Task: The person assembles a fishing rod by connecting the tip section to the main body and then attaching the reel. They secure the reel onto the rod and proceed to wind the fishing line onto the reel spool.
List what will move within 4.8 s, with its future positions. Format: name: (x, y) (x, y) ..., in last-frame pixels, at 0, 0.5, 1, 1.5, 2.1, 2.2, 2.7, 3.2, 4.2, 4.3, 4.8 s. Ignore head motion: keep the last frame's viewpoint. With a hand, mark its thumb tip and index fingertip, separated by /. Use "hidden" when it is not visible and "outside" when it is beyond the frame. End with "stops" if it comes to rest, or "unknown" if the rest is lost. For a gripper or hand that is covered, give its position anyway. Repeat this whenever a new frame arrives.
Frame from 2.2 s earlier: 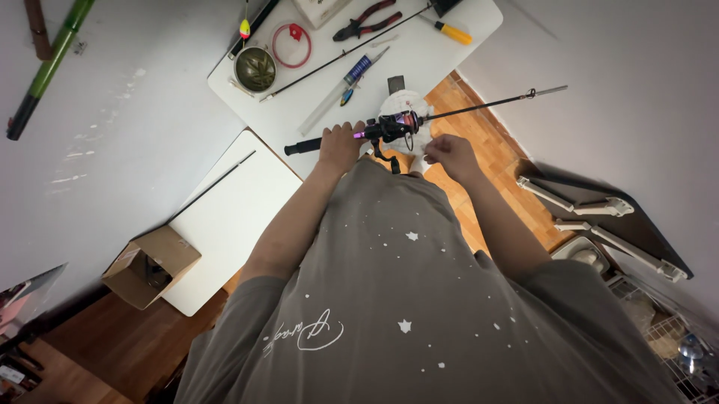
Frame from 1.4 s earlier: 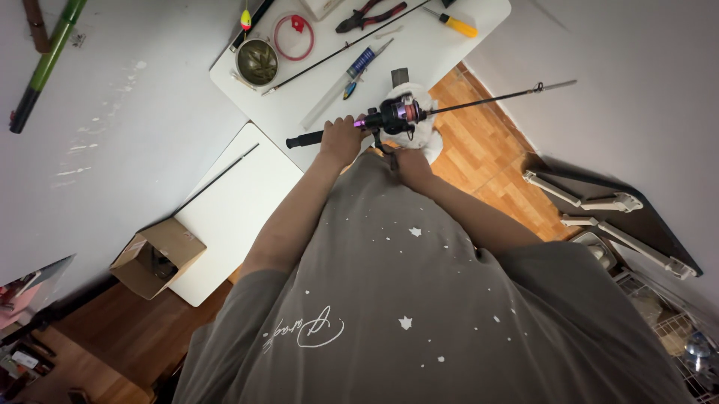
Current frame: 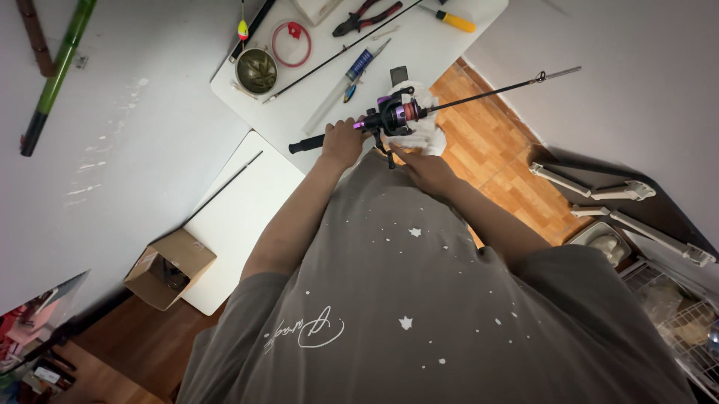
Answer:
right hand: (406, 169)/(393, 142) (417, 159)/(421, 151) (414, 149)/(409, 144) (427, 164)/(427, 149) (406, 172)/(389, 149) (402, 172)/(388, 148) (406, 159)/(414, 159) (420, 167)/(417, 152) (408, 156)/(409, 154) (412, 152)/(412, 161) (414, 138)/(416, 129)

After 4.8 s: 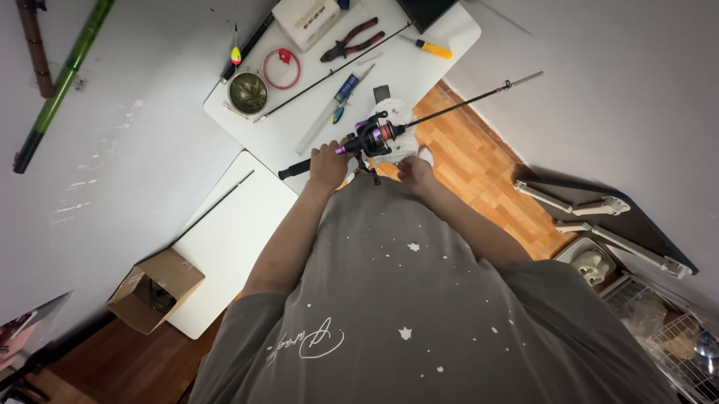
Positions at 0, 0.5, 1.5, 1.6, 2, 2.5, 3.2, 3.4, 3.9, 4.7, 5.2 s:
right hand: (404, 158)/(406, 149) (405, 186)/(400, 159) (419, 185)/(418, 164) (416, 189)/(408, 160) (399, 183)/(379, 161) (423, 182)/(424, 161) (419, 162)/(417, 166) (416, 159)/(404, 163) (400, 155)/(386, 163) (417, 159)/(419, 154) (390, 182)/(380, 158)

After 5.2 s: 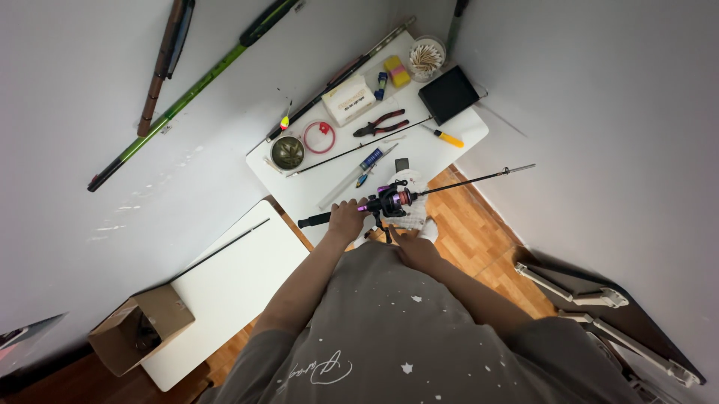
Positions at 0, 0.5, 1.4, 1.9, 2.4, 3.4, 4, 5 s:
black fishing rod with purple spinning reel: (391, 201) (390, 201) (388, 202) (388, 204) (387, 203) (386, 212) (372, 204) (356, 213)
left hand: (367, 214)/(364, 203) (365, 213)/(363, 202) (364, 214)/(362, 199) (364, 215)/(362, 201) (365, 217)/(361, 205) (360, 219)/(363, 205) (351, 216)/(352, 215) (337, 225)/(333, 219)
right hand: (397, 250)/(391, 226) (422, 245)/(426, 239) (421, 246)/(426, 237) (397, 250)/(392, 227) (422, 248)/(424, 236) (416, 235)/(421, 219) (413, 229)/(409, 217) (434, 233)/(440, 226)

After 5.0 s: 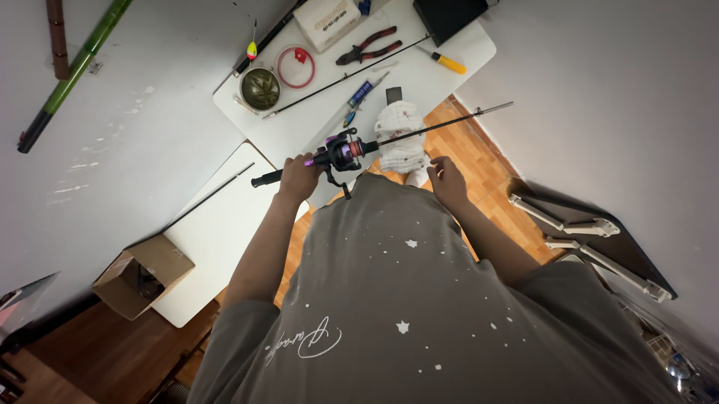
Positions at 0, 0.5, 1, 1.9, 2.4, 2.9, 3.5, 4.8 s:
left hand: (323, 167)/(318, 162) (317, 166)/(314, 155) (316, 164)/(313, 152) (302, 168)/(313, 153) stops
right hand: (428, 168)/(434, 161) (424, 176)/(423, 172) (414, 181)/(422, 172) (400, 172)/(408, 167) (401, 171)/(394, 168) (409, 169)/(404, 169) (422, 170)/(421, 155) (405, 170)/(403, 181)

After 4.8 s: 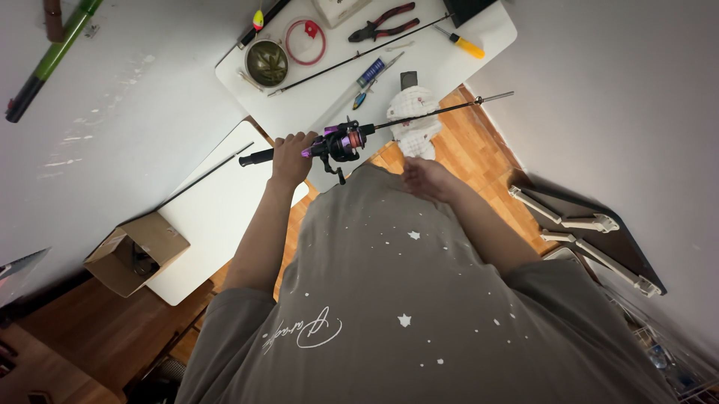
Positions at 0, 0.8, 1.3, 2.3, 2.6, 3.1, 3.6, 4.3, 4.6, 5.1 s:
right hand: (408, 159)/(405, 170) (426, 153)/(428, 156) (412, 168)/(415, 162) (413, 155)/(414, 166) (435, 150)/(436, 159) (413, 159)/(418, 153) (394, 156)/(385, 161) (405, 151)/(412, 152) (401, 148)/(398, 134) (403, 146)/(403, 132)

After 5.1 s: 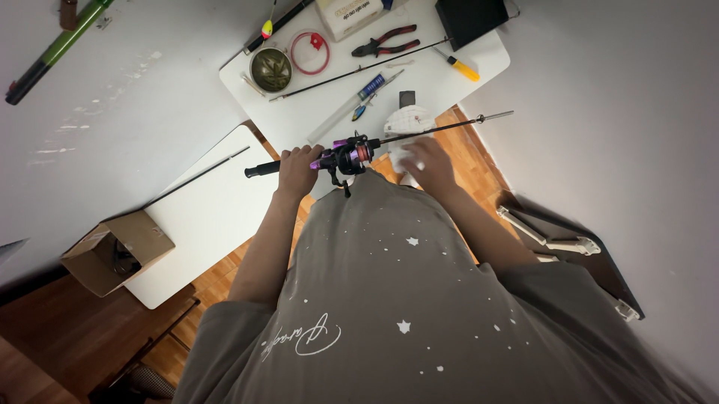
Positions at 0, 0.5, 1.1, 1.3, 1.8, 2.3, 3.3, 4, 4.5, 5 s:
right hand: (405, 162)/(405, 149) (401, 176)/(408, 168) (400, 172)/(394, 165) (403, 167)/(401, 168) (423, 172)/(425, 156) (414, 168)/(415, 167) (405, 167)/(400, 174) (424, 163)/(430, 162) (420, 167)/(424, 156) (395, 178)/(391, 168)

